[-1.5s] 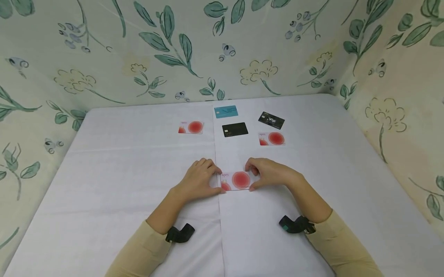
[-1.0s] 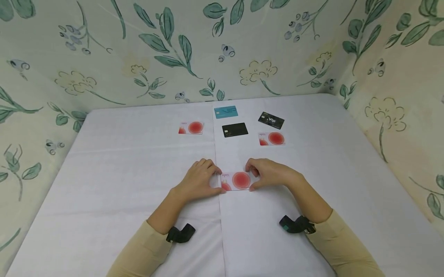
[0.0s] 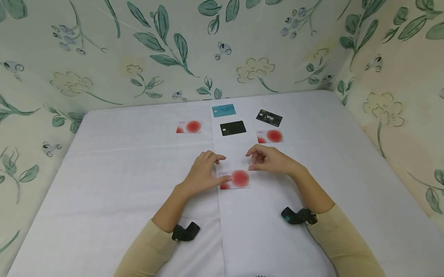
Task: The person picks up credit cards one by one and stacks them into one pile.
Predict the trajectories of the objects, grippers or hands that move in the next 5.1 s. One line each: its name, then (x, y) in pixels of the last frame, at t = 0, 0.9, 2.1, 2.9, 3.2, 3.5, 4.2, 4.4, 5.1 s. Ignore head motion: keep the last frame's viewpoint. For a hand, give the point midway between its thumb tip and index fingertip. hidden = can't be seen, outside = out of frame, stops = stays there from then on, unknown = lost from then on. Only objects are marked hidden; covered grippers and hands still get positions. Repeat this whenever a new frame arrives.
left hand: (232, 169) (257, 155) (262, 140) (263, 137) (264, 136) (262, 137) (261, 139) stops
right hand: (252, 164) (271, 141) (283, 134) (282, 135) (282, 136) (281, 138) (282, 140) stops

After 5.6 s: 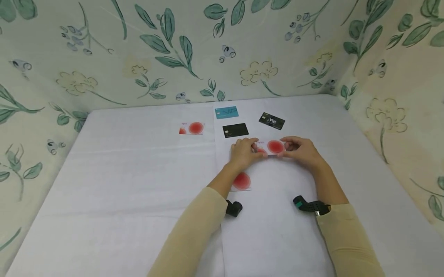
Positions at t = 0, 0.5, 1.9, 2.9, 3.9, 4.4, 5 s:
white card with red circles: (271, 148) (271, 146) (248, 158) (236, 174) (237, 179) stops
left hand: (266, 147) (265, 147) (240, 160) (229, 178) (229, 184) stops
right hand: (283, 148) (283, 147) (264, 160) (251, 177) (251, 183) stops

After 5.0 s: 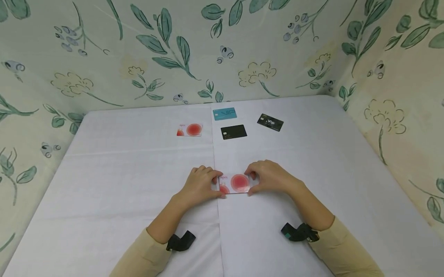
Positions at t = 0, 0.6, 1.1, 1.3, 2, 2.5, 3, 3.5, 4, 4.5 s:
left hand: (227, 186) (226, 186) (226, 186) (224, 185) (222, 173) (223, 162) (223, 155) (225, 146) (225, 139) (227, 137)
right hand: (250, 186) (250, 186) (250, 185) (250, 183) (250, 168) (246, 160) (245, 152) (246, 145) (245, 137) (246, 132)

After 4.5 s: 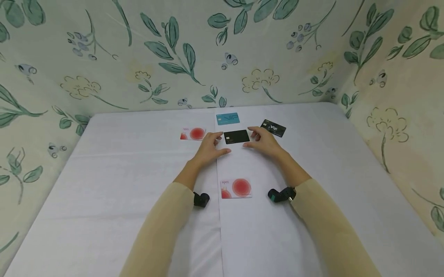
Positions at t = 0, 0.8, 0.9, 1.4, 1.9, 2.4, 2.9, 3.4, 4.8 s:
plain black card with chip: (237, 137) (236, 137) (236, 136) (235, 138) (234, 139) (235, 138) (234, 139) (235, 141) (236, 152)
left hand: (230, 141) (228, 138) (229, 138) (229, 139) (228, 139) (228, 138) (228, 138) (229, 140) (229, 152)
right hand: (249, 136) (247, 136) (248, 136) (246, 137) (247, 137) (248, 137) (248, 138) (247, 140) (249, 153)

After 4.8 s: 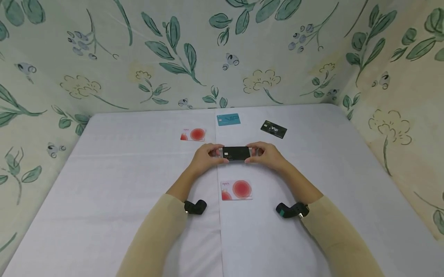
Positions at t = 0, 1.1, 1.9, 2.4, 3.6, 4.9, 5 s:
plain black card with chip: (237, 153) (235, 167) (238, 180) (237, 187) (237, 189) stops
left hand: (230, 154) (227, 168) (229, 184) (229, 191) (226, 193) stops
right hand: (250, 154) (249, 168) (252, 183) (253, 190) stops

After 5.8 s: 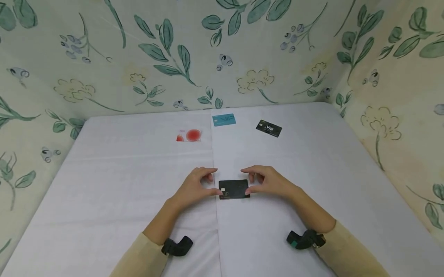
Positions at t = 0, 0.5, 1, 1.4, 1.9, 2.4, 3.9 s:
left hand: (223, 183) (215, 170) (206, 159) (199, 149) (195, 140) (189, 135) (186, 135)
right hand: (247, 183) (244, 170) (237, 158) (230, 148) (223, 135) (218, 133) (202, 136)

